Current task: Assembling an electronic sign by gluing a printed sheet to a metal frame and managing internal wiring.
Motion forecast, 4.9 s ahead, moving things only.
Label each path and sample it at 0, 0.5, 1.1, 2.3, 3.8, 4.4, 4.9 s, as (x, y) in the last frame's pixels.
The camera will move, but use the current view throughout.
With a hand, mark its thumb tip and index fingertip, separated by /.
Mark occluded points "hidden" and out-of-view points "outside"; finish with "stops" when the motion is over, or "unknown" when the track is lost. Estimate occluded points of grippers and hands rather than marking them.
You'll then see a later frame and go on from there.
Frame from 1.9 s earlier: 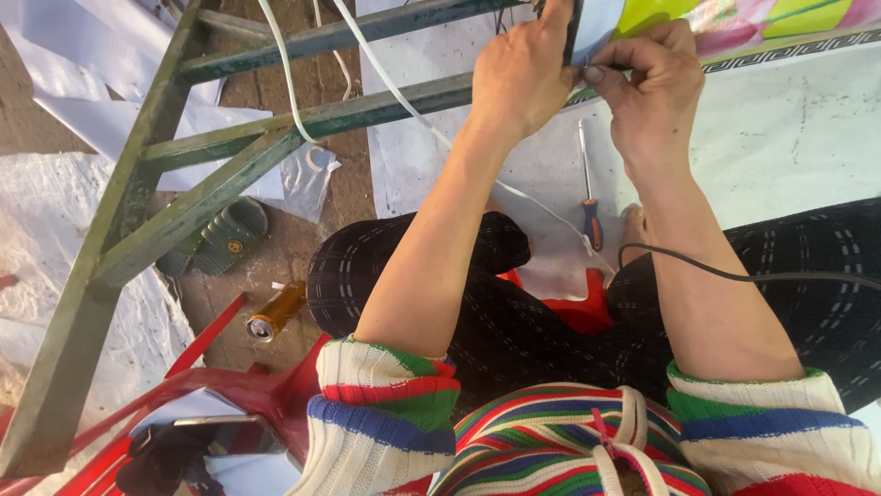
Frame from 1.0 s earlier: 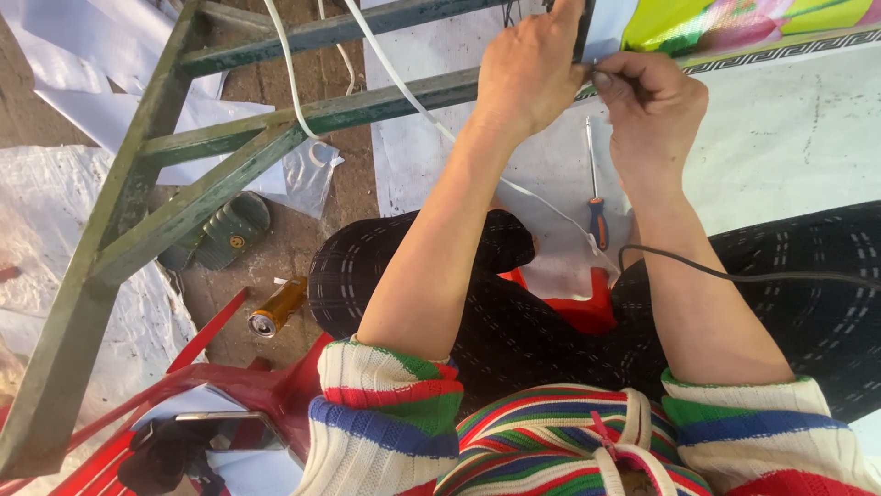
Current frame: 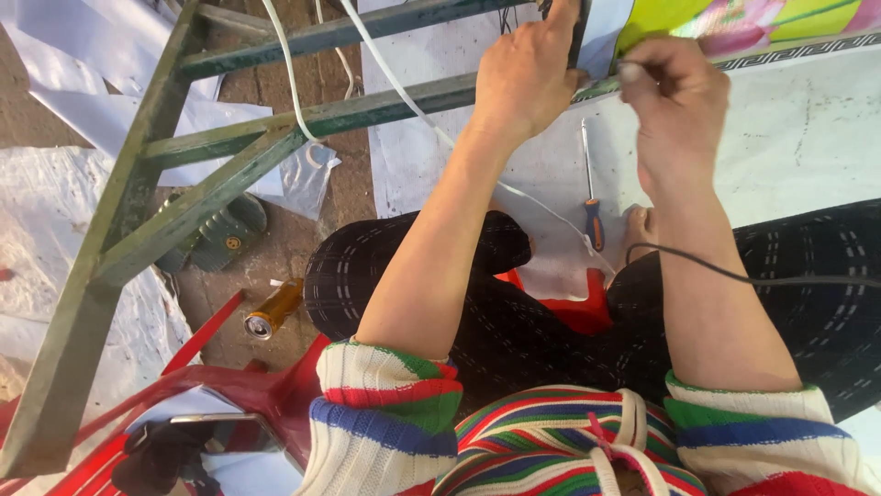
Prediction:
green lotus-print sheet: (736, 23) (736, 23) (706, 2) outside (725, 21) (700, 16) (702, 16)
left hand: (570, 78)/(562, 17) (568, 76)/(557, 11) (559, 75)/(552, 12) (568, 83)/(558, 19) (559, 80)/(553, 19) (564, 80)/(555, 1) (564, 81)/(554, 2)
right hand: (622, 79)/(626, 61) (610, 45)/(583, 45) (594, 95)/(604, 89) (606, 80)/(625, 61) (623, 93)/(624, 95) (578, 100)/(585, 90) (580, 92)/(587, 84)

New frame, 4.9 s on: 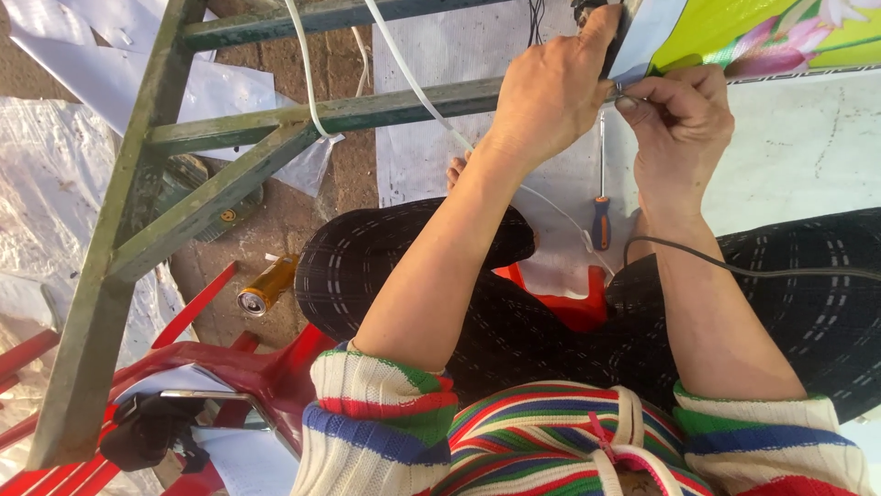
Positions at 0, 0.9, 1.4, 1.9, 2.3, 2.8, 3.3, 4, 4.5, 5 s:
green lotus-print sheet: (764, 34) (764, 42) (763, 46) (764, 50) (768, 57) (765, 57) (749, 65) (783, 58) (855, 15) outside
left hand: (598, 86)/(601, 0) (600, 85)/outside (599, 84)/(602, 14) (597, 85)/(601, 12) (589, 82)/(598, 25) (589, 82)/(590, 40) (584, 80)/(584, 43) (585, 82)/(596, 21) (578, 84)/(580, 21) (577, 95)/(577, 24)
right hand: (616, 102)/(626, 95) (620, 99)/(630, 94) (624, 99)/(633, 93) (624, 98)/(628, 96) (609, 96)/(618, 89) (613, 93)/(619, 89) (610, 90)/(619, 88) (651, 94)/(643, 107) (665, 55)/(637, 102) (650, 68)/(627, 96)

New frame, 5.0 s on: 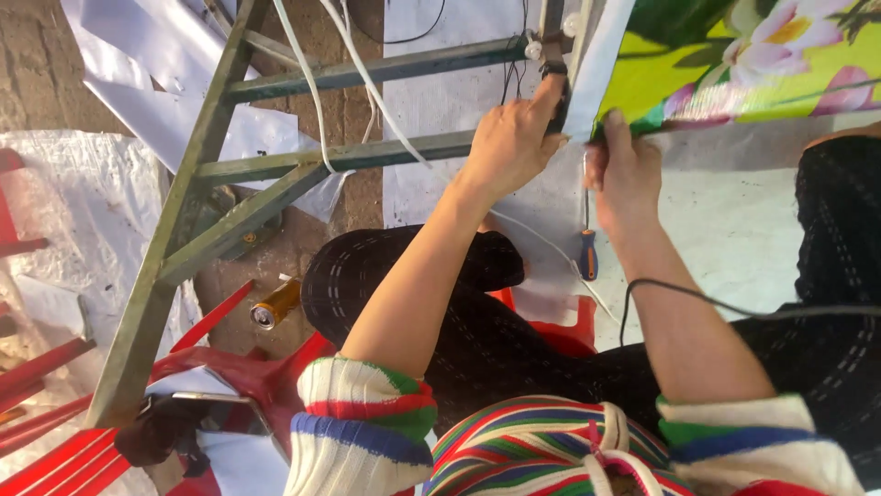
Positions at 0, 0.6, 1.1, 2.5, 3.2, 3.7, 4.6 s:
green lotus-print sheet: (736, 59) (706, 48) (699, 49) (713, 75) (702, 73) (712, 84) (699, 89)
left hand: (557, 137)/(553, 79) (554, 116)/(549, 90) (539, 116)/(545, 83) (558, 126)/(552, 122) (559, 133)/(552, 132) (564, 127)/(556, 134) (565, 116)/(586, 70)
right hand: (618, 115)/(601, 138) (598, 102)/(594, 109) (588, 99)/(607, 124) (573, 109)/(574, 106) (590, 135)/(565, 144) (569, 138)/(571, 151) (559, 155)/(579, 170)

